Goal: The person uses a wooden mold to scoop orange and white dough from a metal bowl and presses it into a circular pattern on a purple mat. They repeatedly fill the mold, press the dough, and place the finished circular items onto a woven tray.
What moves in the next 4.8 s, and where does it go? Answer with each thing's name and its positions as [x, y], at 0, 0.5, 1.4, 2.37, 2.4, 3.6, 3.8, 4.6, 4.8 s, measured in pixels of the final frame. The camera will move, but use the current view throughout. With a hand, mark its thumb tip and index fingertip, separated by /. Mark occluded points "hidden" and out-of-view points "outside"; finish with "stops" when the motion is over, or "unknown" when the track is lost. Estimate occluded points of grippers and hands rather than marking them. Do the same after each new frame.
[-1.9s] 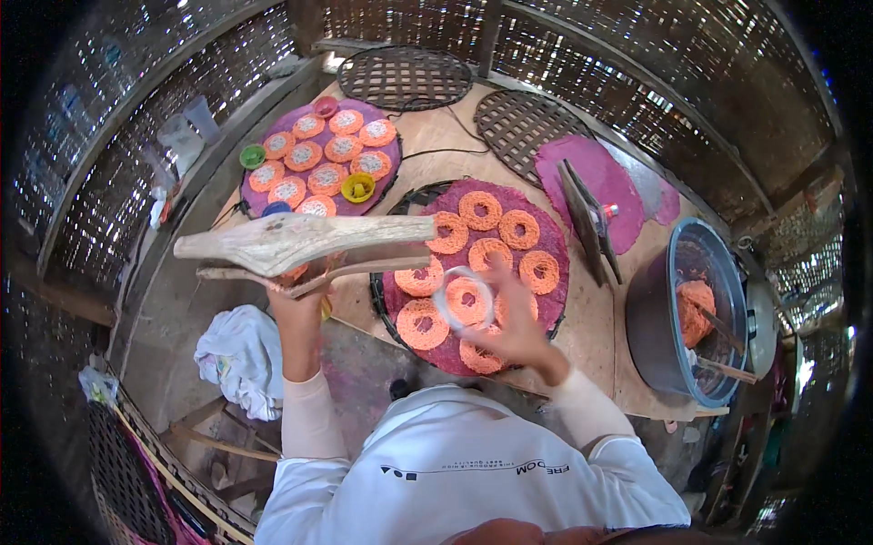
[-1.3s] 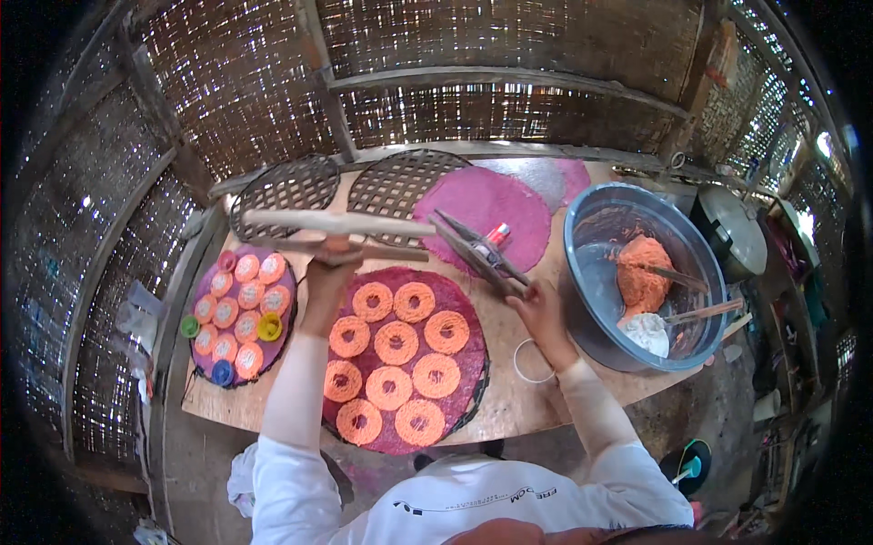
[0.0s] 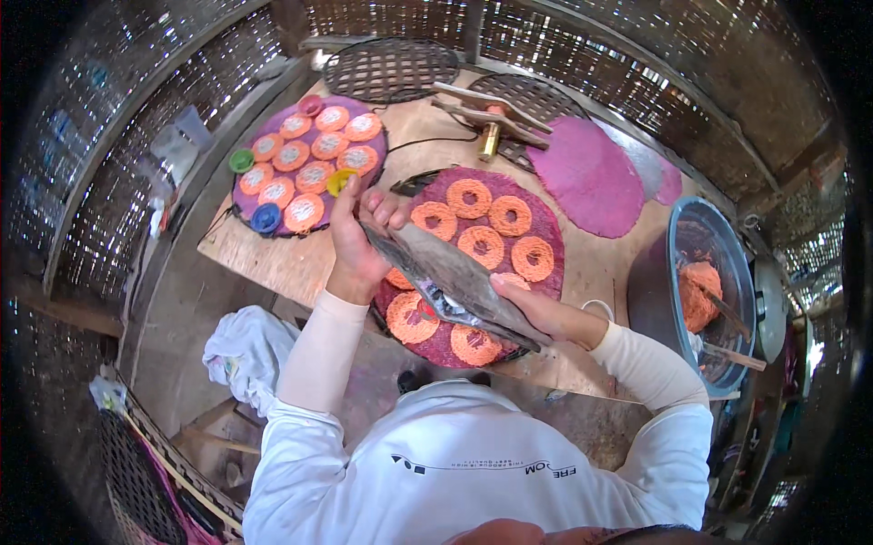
dark wooden press handle with white plunger: [453, 275] [407, 286] [471, 284] [710, 268] [698, 262] [714, 256] [719, 259] [707, 252] [718, 261]
dark wooden press handle with dough barrel: [439, 300] [401, 312] [412, 277] [640, 332] [645, 326] [701, 300] [709, 305] [696, 292] [700, 297]
flat wooden spatula: [731, 356] [731, 356] [731, 356] [731, 356] [731, 356] [722, 367] [721, 374] [757, 396] [775, 385]
lump of white dough: [693, 346] [693, 346] [693, 346] [693, 346] [693, 346] [660, 351] [660, 352] [692, 350] [697, 351]
left hand: [347, 173]/[364, 208] [314, 225]/[320, 256] [467, 303]/[479, 267] [657, 337]/[671, 307] [677, 319]/[687, 291] [717, 289]/[720, 268] [719, 292]/[727, 276] [712, 280]/[715, 269] [724, 284]/[726, 278]
right hand: [495, 273]/[475, 315] [449, 284]/[469, 320] [527, 221]/[542, 192] [788, 292]/[779, 288] [776, 283]/[765, 279] [705, 363]/[705, 364] [708, 373]/[706, 374] [755, 393]/[751, 392] [768, 377]/[765, 378]

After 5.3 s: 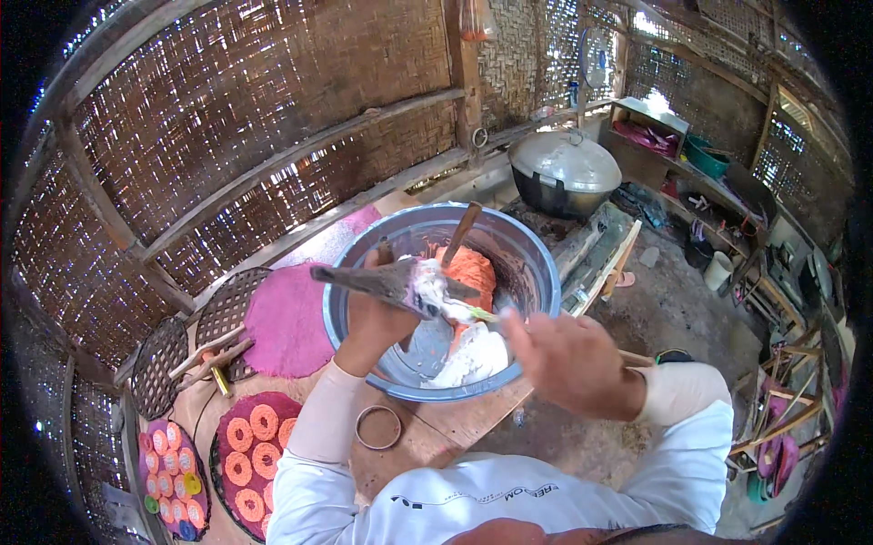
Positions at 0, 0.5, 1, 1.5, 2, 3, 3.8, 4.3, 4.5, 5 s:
dark wooden press handle with white plunger: [383, 256] [372, 257] [328, 280] [273, 459] [209, 466] [188, 464] [213, 483] [205, 478] [239, 476] [247, 471]
dark wooden press handle with dough barrel: [416, 286] [402, 278] [244, 276] [189, 440] [221, 513] [190, 501] [228, 502] [219, 499] [250, 499] [256, 490]
flat wooden spatula: [525, 331] [507, 321] [560, 313] [495, 359] [495, 359] [495, 359] [495, 359] hidden hidden hidden
left hand: [428, 295]/[419, 265] [411, 269]/[403, 248] [281, 280]/[270, 255] [214, 429]/[212, 415] [253, 518]/[224, 498] [202, 521]/[167, 470] [167, 496]/[175, 498] [154, 488]/[163, 491] [187, 478]/[196, 485] [193, 473]/[206, 481]
right hand: [517, 340]/[514, 318] [498, 327]/[503, 310] [517, 330]/[520, 327] [299, 416]/[243, 473] [227, 506]/[203, 443] [211, 478]/[238, 494] [236, 471]/[273, 479] [230, 468]/[267, 470] [264, 465]/[306, 480] [270, 464]/[311, 467]

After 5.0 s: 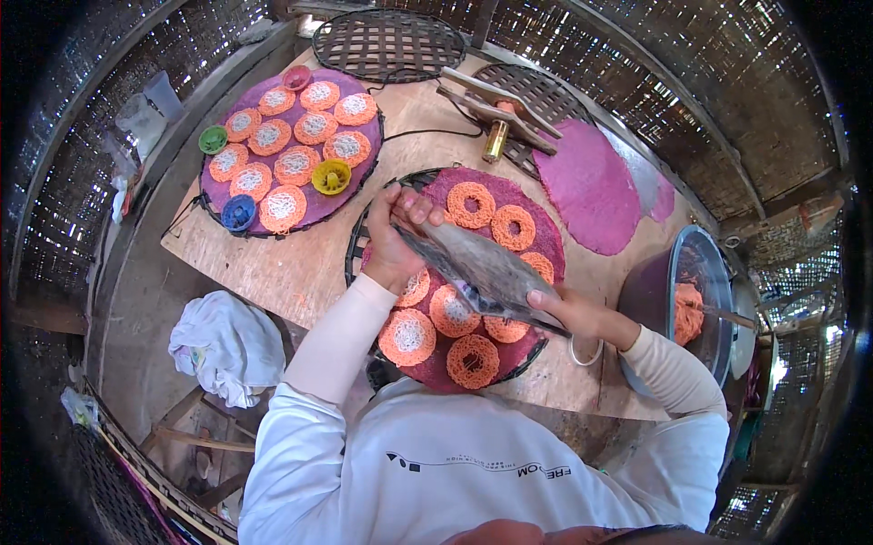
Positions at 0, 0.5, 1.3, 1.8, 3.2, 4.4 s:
dark wooden press handle with white plunger: [487, 264] [504, 221] [450, 193] [442, 184] [536, 193] [556, 247]
dark wooden press handle with dough barrel: [467, 289] [490, 248] [446, 222] [439, 212] [531, 216] [544, 267]
left hand: [389, 184]/[401, 211] [423, 140]/[427, 165] [350, 116]/[358, 141] [343, 121]/[354, 143] [474, 112]/[475, 134] [509, 154]/[506, 177]
right hand: [530, 292]/[532, 322] [547, 240]/[543, 279] [500, 205]/[499, 245] [490, 198]/[500, 236] [573, 210]/[578, 258] [586, 273]/[586, 320]

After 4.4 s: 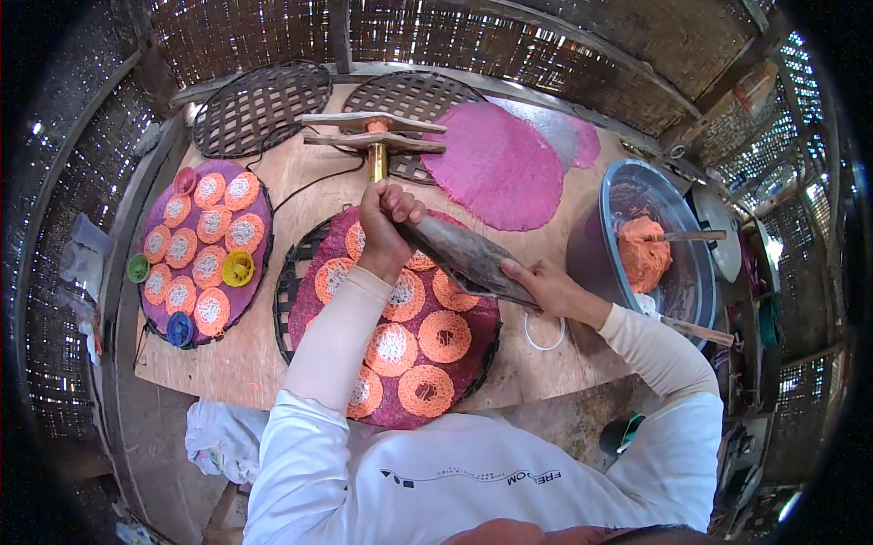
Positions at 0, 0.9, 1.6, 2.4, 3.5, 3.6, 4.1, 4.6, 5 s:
dark wooden press handle with white plunger: [464, 252] [488, 378] [766, 338] [673, 231] [664, 234] stops
dark wooden press handle with dough barrel: [460, 277] [427, 329] [596, 364] [662, 266] stops
flat wooden spatula: [697, 331] [697, 331] [707, 324] [717, 316] [727, 300] [727, 300] [727, 300] [697, 318] [684, 297]
lump of white dough: [647, 307] hidden hidden [665, 314] [684, 296] [684, 296] [684, 296] [656, 311] [651, 317]
left hand: [381, 179]/[386, 204] [507, 357]/[523, 321] [601, 395]/[613, 362] [675, 249]/[661, 229] [673, 236]/[662, 247] [665, 249]/[661, 239] [666, 259]/[656, 235] [670, 245]/[660, 232] [670, 242]/[660, 229]
right hand: [506, 264]/[530, 306] [552, 282]/[570, 235] [799, 318]/[801, 308] [680, 319]/[685, 317] [627, 328]/[627, 327] [626, 328]/[626, 326] [657, 353]/[656, 346] [668, 330]/[671, 324] [646, 309]/[647, 308]

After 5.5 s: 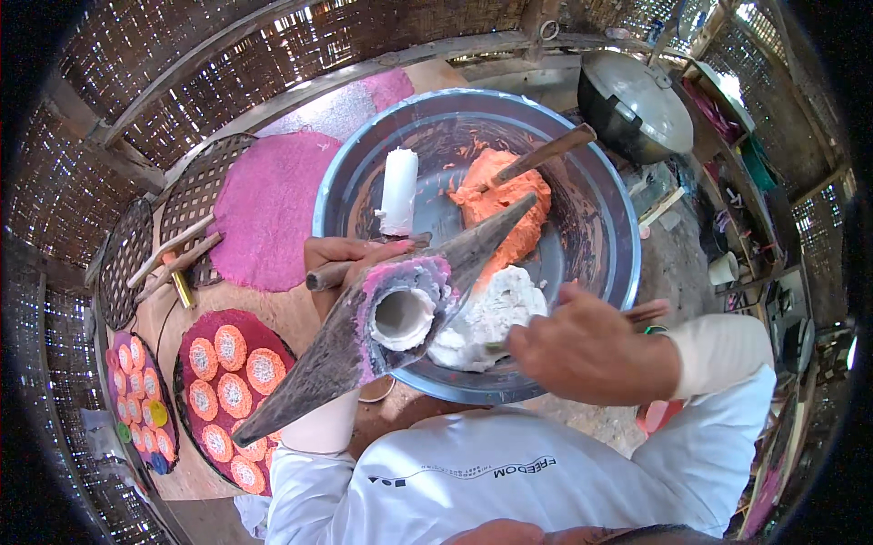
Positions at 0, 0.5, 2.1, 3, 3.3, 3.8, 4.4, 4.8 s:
dark wooden press handle with white plunger: [393, 243] [389, 234] [398, 183] [286, 449] [301, 477] [215, 496] [210, 432] [234, 439]
dark wooden press handle with dough barrel: [402, 313] [404, 293] [436, 245] [159, 495] [139, 426] [216, 508] [218, 466] [232, 484]
flat wooden spatula: [580, 328] [561, 292] [633, 393] [602, 319] stops
lump of white dough: [488, 322] [484, 331] [512, 313] stops
left hand: [407, 265]/[397, 248] [415, 256]/[378, 235] [459, 226]/[442, 207] [173, 501]/[145, 474] [151, 446]/[134, 414] [252, 512]/[224, 492] [253, 481]/[228, 447] [145, 434]/[150, 427]
right hand: [538, 357]/[541, 347] [517, 306]/[519, 306] [611, 365]/[623, 345] [447, 361]/[443, 348] [331, 504]/[254, 518] outside/[186, 492] [240, 494]/[251, 460] [277, 445]/[307, 462]

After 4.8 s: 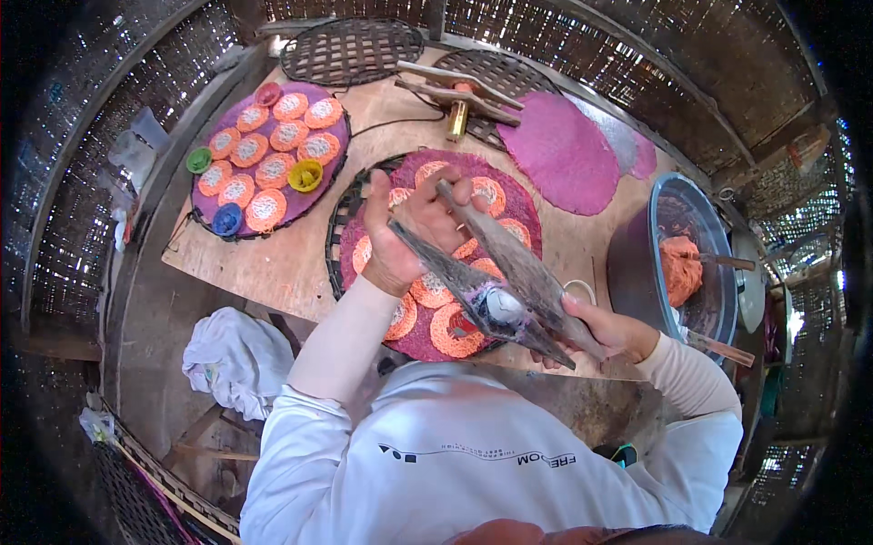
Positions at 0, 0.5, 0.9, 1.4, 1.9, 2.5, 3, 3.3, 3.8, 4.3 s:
dark wooden press handle with white plunger: [518, 266] [481, 284] [500, 265] [512, 245] [548, 204] [577, 185] [559, 171] [553, 184] stops
dark wooden press handle with dough barrel: [494, 305] [465, 317] [480, 294] [499, 270] [533, 229] [548, 195] [579, 173] [577, 180] stops
left hand: [373, 171]/[448, 172] [388, 210]/[401, 231] [398, 173]/[409, 203] [442, 159]/[444, 182] [470, 105]/[482, 130] [483, 59]/[505, 73] [316, 238]/[298, 220] [340, 264]/[321, 242] [341, 248]/[336, 231] [337, 238]/[330, 236]
right hand: [561, 299]/[527, 336] [528, 311]/[522, 352] [543, 294]/[531, 330] [551, 267]/[541, 310] [582, 223]/[564, 267] [594, 259]/[583, 229] [566, 205]/[598, 200] [567, 236]/[567, 235] [551, 250]/[537, 256] [547, 252]/[537, 255]

